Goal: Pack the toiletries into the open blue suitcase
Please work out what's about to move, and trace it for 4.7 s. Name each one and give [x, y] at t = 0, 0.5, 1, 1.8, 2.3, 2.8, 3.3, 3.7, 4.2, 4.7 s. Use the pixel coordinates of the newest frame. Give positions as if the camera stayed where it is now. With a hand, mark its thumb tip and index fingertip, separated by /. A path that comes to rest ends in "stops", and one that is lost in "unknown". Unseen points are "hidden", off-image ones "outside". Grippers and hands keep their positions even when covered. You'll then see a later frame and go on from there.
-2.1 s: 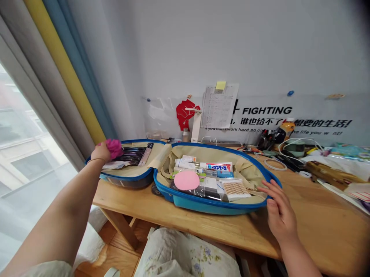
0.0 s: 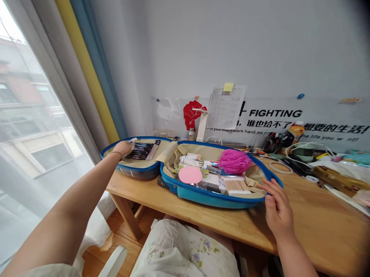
white soft packet: [131, 142] [204, 149] [210, 166] stops
pack of dark makeup brushes: [143, 150] [143, 150] [143, 150] [142, 150] [139, 149] [173, 144] [191, 164] stops
open blue suitcase: [192, 173] [192, 173] [192, 173] [192, 173] [192, 173] [192, 173] [192, 173] [192, 173] [192, 173] [183, 173]
left hand: [134, 144]/[132, 146] [200, 148]/[206, 144] [214, 183]/[215, 168] [142, 159]/[141, 147] [142, 153]/[147, 144] [161, 148]/[175, 138] [175, 161]/[189, 161] [193, 171]/[196, 160] [172, 163]/[175, 156] [142, 172]/[147, 165]
right hand: [267, 195]/[257, 187] [266, 196]/[257, 187] [266, 195]/[257, 187] [267, 196]/[257, 187] [267, 196]/[257, 186] [267, 195]/[257, 187] [267, 195]/[257, 186] [267, 195]/[257, 187] [267, 196]/[258, 186] [245, 201]/[247, 194]

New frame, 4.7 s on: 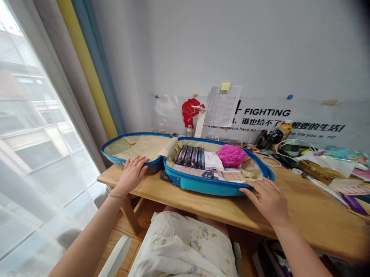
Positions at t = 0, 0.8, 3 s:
pack of dark makeup brushes: [190, 159] [190, 159] [235, 135]
open blue suitcase: [186, 165] [236, 174] [233, 172]
left hand: [145, 165]/[149, 160] [154, 169]/[159, 163] [157, 172]/[161, 164]

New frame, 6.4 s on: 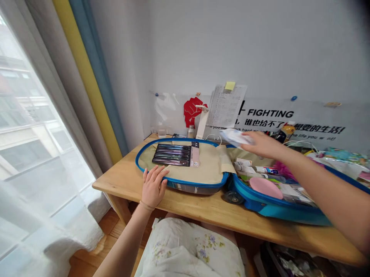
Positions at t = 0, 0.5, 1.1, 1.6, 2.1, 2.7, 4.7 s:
magenta mesh bath sponge: [283, 169] [283, 169] [283, 169] [283, 169] [283, 169] [283, 169] [287, 155]
white soft packet: [235, 138] [154, 163] [152, 166] [162, 167] stops
round pink puff: [265, 187] [265, 187] [265, 187] [265, 187] [264, 187] [194, 161] [185, 172]
right hand: [239, 145]/[241, 134] [161, 170]/[159, 164] [162, 169]/[159, 173] [240, 165]/[237, 161] [266, 194]/[251, 179] [193, 172]/[190, 159] [286, 152]/[291, 149]

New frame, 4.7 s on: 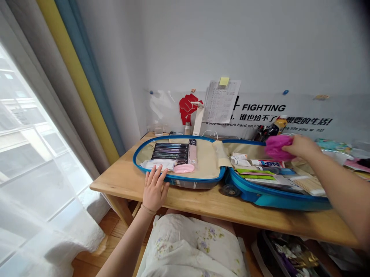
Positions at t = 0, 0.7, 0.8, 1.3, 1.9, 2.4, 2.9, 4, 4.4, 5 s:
magenta mesh bath sponge: [280, 147] [148, 151] [147, 151] [150, 150] stops
slim green and pink stick: [253, 171] [253, 171] [253, 171] [253, 171] [250, 172] [232, 140] [185, 164] [189, 165] stops
slim lime green stick: [257, 177] [257, 177] [257, 177] [257, 177] [257, 177] [257, 177] hidden [252, 176] [252, 175] [198, 158]
right hand: [279, 144]/[283, 141] [154, 154]/[154, 144] [152, 157]/[152, 147] [214, 140]/[212, 141] [257, 177]/[253, 172] [233, 144]/[229, 145] [191, 164]/[185, 163] [261, 182]/[257, 177] [264, 181]/[261, 177] [207, 159]/[203, 157]

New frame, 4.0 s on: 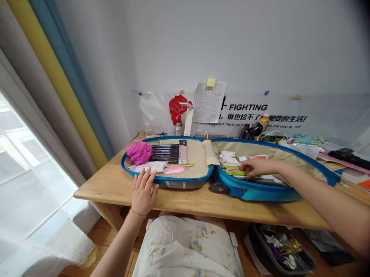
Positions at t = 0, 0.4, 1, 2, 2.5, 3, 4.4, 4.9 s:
slim lime green stick: [238, 172] [238, 172] [186, 158] [181, 166] stops
thin green and white stick: [232, 167] [232, 167] [232, 167] [232, 167] [235, 168] [237, 161] [182, 163] [182, 163]
right hand: [247, 177]/[243, 173] [250, 177]/[247, 173] [196, 158]/[193, 157] [210, 148]/[208, 148] [244, 171]/[240, 168] [245, 165]/[245, 165] [200, 146]/[191, 146] [254, 156]/[251, 157]

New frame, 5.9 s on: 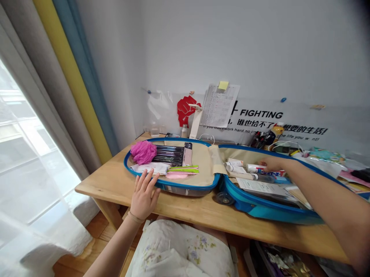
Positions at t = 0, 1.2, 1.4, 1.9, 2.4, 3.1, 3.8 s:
toothpaste tube: [267, 170] [168, 162] stops
small clear bottle with white cap: [262, 178] [262, 178] [262, 178] [262, 178] [264, 178] [255, 153] [177, 167]
right hand: [258, 169]/[259, 168] [164, 161]/[165, 157] [164, 161]/[165, 157] [218, 147]/[215, 147] [262, 165]/[263, 164] [253, 155]/[250, 154] [179, 170]/[177, 163]

